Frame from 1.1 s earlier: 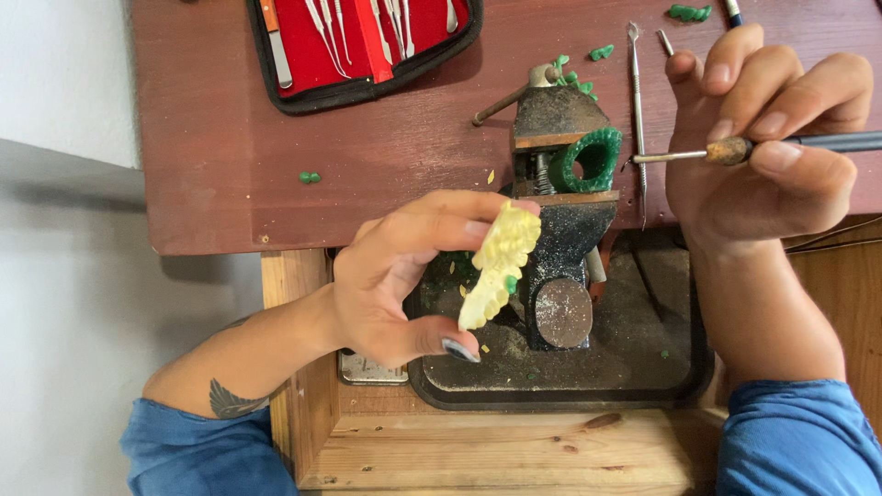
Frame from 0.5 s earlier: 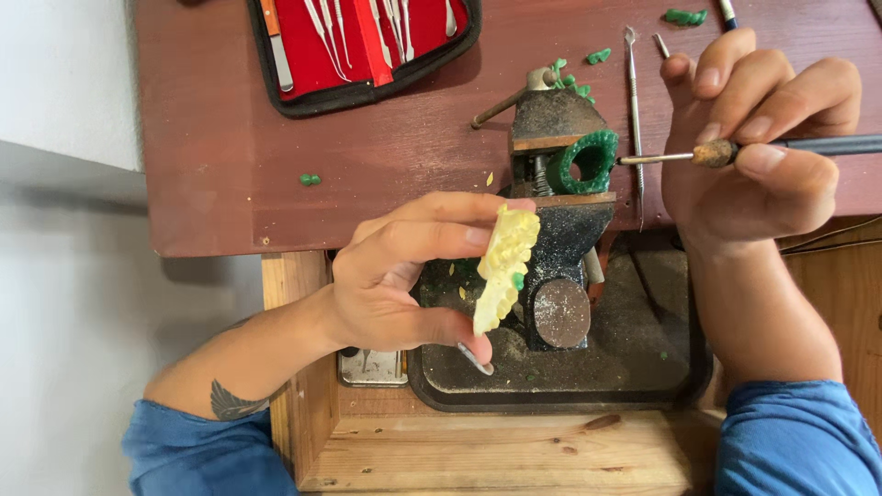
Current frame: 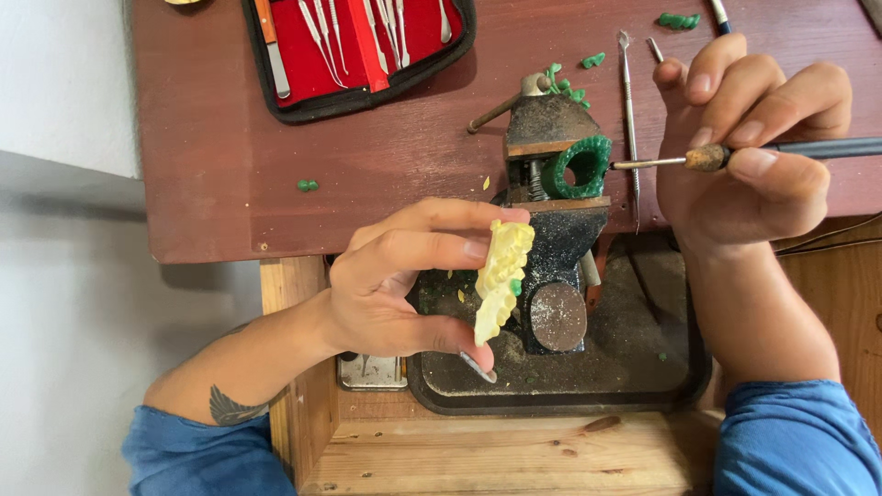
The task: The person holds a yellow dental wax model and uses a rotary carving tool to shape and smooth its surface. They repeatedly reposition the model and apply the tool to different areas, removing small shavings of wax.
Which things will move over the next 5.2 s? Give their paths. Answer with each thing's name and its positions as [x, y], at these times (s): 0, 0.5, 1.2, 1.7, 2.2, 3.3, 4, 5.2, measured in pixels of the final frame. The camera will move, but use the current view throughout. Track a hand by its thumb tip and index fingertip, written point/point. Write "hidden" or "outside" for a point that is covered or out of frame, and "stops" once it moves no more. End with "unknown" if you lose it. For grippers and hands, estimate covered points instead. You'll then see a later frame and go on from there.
dark-handled electric wax carving pen: [751, 156] [748, 155] [684, 280] [679, 282] [679, 279] [679, 277] [680, 279] [737, 214]
left hand: [486, 361]/[479, 257] [486, 363]/[479, 255] [482, 362]/[484, 251] [483, 363]/[486, 253] [485, 364]/[484, 255] [485, 364]/[483, 257] [489, 364]/[483, 259] [489, 358]/[457, 234]
right hand: [746, 165]/[757, 140] [748, 164]/[758, 140] [667, 291]/[677, 279] [659, 292]/[668, 288] [656, 294]/[661, 285] [653, 288]/[663, 280] [655, 290]/[666, 282] [730, 229]/[747, 204]

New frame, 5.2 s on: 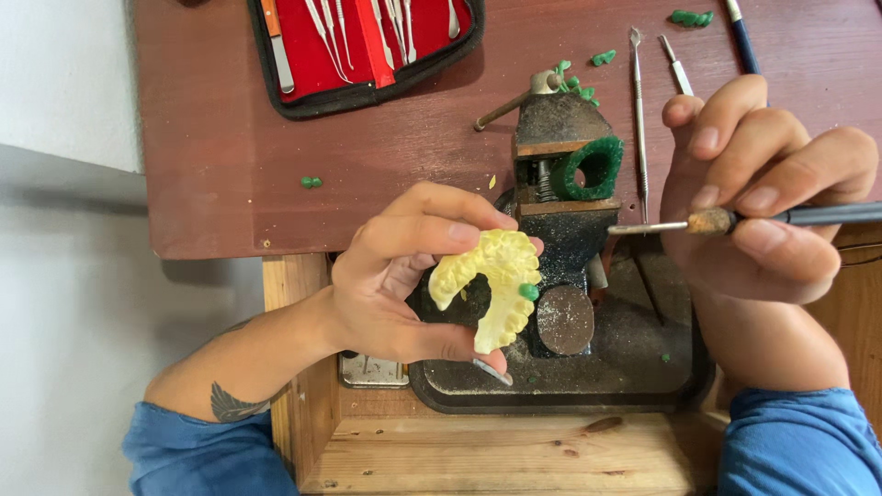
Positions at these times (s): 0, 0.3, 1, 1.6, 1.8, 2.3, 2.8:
dark-handled electric wax carving pen: [752, 219] [760, 205] [770, 192] [817, 210] [862, 167] outside outside
left hand: [495, 362]/[466, 238] [489, 351]/[455, 249] [496, 331]/[452, 262] [490, 328]/[483, 251] [492, 330]/[470, 252] [498, 344]/[476, 229] [482, 355]/[448, 238]
right hand: [745, 234]/[763, 209] [760, 221]/[775, 192] [774, 207]/[785, 179] [833, 225]/[841, 193] outside outside [866, 136]/outside

